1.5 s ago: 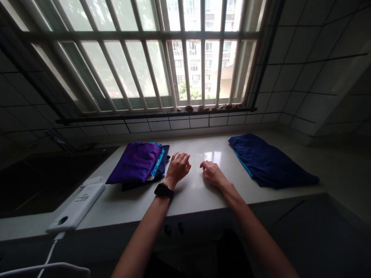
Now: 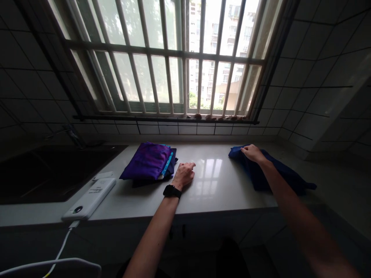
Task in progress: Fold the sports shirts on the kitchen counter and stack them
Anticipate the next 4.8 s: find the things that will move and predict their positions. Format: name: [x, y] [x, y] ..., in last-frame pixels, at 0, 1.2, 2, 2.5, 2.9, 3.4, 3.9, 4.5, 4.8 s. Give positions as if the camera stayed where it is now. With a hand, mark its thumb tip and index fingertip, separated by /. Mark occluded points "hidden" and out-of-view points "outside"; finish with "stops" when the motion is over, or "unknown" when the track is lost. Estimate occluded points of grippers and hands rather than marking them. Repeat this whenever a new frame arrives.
bundle of folded purple and turquoise shirts: [148, 161] [145, 159] [126, 151] [141, 168] [138, 142] [151, 156] [152, 158] [150, 158] [149, 157]
left hand: [190, 172]/[196, 168] [159, 159]/[150, 154] [129, 153]/[115, 150] [149, 173]/[138, 162] [146, 141]/[138, 137] [161, 158]/[159, 147] [158, 168]/[145, 155] [169, 157]/[164, 150] [170, 153]/[164, 148]

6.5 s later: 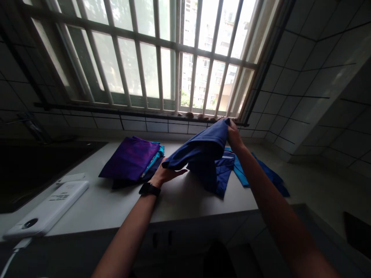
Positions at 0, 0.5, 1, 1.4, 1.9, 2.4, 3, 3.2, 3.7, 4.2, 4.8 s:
navy blue polo shirt with striped trim: [206, 154] [205, 178] [197, 203] [198, 201] [201, 202] [202, 197] [199, 204] [196, 206] [198, 204] [188, 198] [190, 201]
left hand: [184, 169]/[182, 158] [183, 174]/[185, 177] [193, 180]/[191, 176] [188, 169]/[182, 161] [191, 172]/[192, 161] [187, 166]/[188, 162] [170, 162]/[168, 163] [166, 165]/[167, 163] [185, 170]/[182, 163] [172, 148]/[175, 139] [177, 169]/[176, 167]
right hand: [220, 120]/[218, 124] [206, 163]/[204, 161] [208, 169]/[212, 164] [203, 165]/[199, 159] [211, 161]/[207, 154] [204, 161]/[200, 154] [215, 151]/[221, 148] [211, 164]/[210, 156] [205, 157]/[205, 151] [204, 177]/[200, 172] [206, 158]/[206, 153]

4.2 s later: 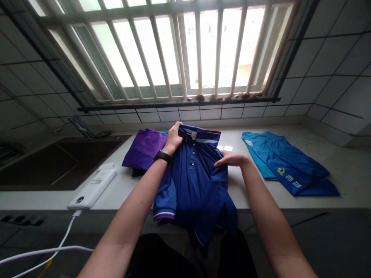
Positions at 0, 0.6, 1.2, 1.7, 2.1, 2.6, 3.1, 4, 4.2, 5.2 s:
navy blue polo shirt with striped trim: [196, 189] [201, 191] [205, 188] [206, 188] [209, 187] [207, 188] [202, 191] [199, 192] [201, 191] [205, 192]
left hand: [181, 137]/[183, 127] [189, 157]/[189, 155] [184, 152]/[187, 152] [184, 151]/[186, 153] [184, 151]/[186, 152] [185, 153]/[184, 152] [158, 169]/[158, 169] [137, 190]/[128, 190] [133, 180]/[127, 180] [179, 175]/[177, 176]
right hand: [214, 167]/[210, 162] [219, 145]/[219, 140] [257, 168]/[250, 172] [246, 173]/[234, 169] [269, 159]/[257, 163] [204, 157]/[205, 150] [204, 156]/[206, 149] [195, 161]/[193, 151] [191, 167]/[190, 159] [192, 166]/[189, 159]

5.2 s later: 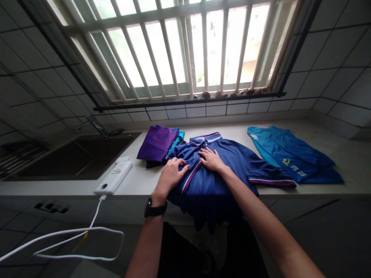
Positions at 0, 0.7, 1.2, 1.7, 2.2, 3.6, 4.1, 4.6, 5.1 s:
navy blue polo shirt with striped trim: [213, 181] [215, 179] [212, 181] [210, 183] [210, 181] [210, 178] [210, 172] [211, 178] [210, 177]
left hand: [190, 165]/[187, 167] [192, 169]/[192, 162] [193, 169]/[193, 162] [193, 169]/[193, 162] [193, 169]/[192, 162] [188, 150]/[182, 146] [182, 121]/[185, 120] unknown
right hand: [200, 158]/[197, 153] [269, 165]/[284, 162] [248, 156]/[246, 147] [226, 168]/[226, 157] [230, 156]/[230, 150] [223, 147]/[227, 142] [224, 120]/[224, 117] [221, 141]/[222, 134] [236, 140]/[236, 137]

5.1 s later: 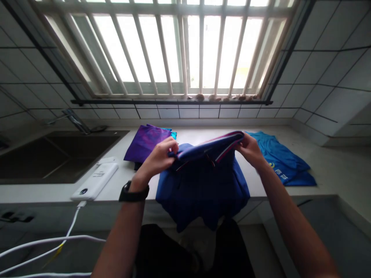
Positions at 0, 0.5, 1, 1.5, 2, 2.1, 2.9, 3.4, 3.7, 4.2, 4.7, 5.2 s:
navy blue polo shirt with striped trim: [203, 181] [205, 190] [209, 179] [211, 177] [211, 182] [211, 182] [213, 173] stops
left hand: [175, 156]/[177, 156] [179, 177]/[184, 172] [185, 151]/[190, 150] [191, 168]/[196, 164] [191, 180]/[191, 179] [194, 182]/[194, 174] [192, 162]/[197, 156] [188, 166]/[193, 167] [182, 168]/[186, 168] [194, 199]/[199, 188] [213, 201]/[213, 180] [191, 181]/[188, 169]
right hand: [229, 145]/[228, 142] [223, 177]/[218, 167] [227, 147]/[222, 146] [229, 173]/[224, 167] [239, 181]/[237, 183] [236, 181]/[231, 178] [227, 156]/[221, 148] [243, 186]/[226, 176] [239, 167]/[235, 167] [233, 168]/[226, 169] [226, 168]/[224, 159] [229, 173]/[231, 164]

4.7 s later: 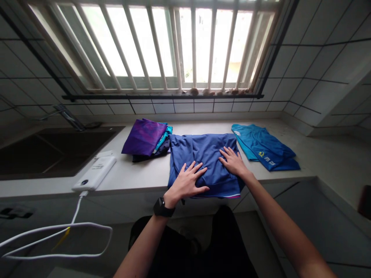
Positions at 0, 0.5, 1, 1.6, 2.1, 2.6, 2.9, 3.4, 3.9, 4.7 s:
navy blue polo shirt with striped trim: [206, 165] [206, 165] [206, 165] [210, 168] [206, 162] [205, 155] [205, 155] [207, 157] [206, 149] [203, 153]
left hand: [208, 188]/[207, 169] [187, 171]/[184, 161] [188, 152]/[190, 146] [197, 169]/[194, 158] [192, 149]/[192, 143] [190, 168]/[192, 165] [187, 188]/[193, 167] [179, 179]/[186, 175] [176, 135]/[177, 129] [186, 155]/[181, 152]
right hand: [220, 158]/[218, 151] [223, 163]/[224, 155] [224, 157]/[225, 159] [227, 158]/[232, 161] [214, 146]/[214, 140] [213, 142]/[212, 137] [216, 158]/[219, 150] [244, 182]/[233, 177] [238, 135]/[235, 129] [222, 150]/[229, 143]

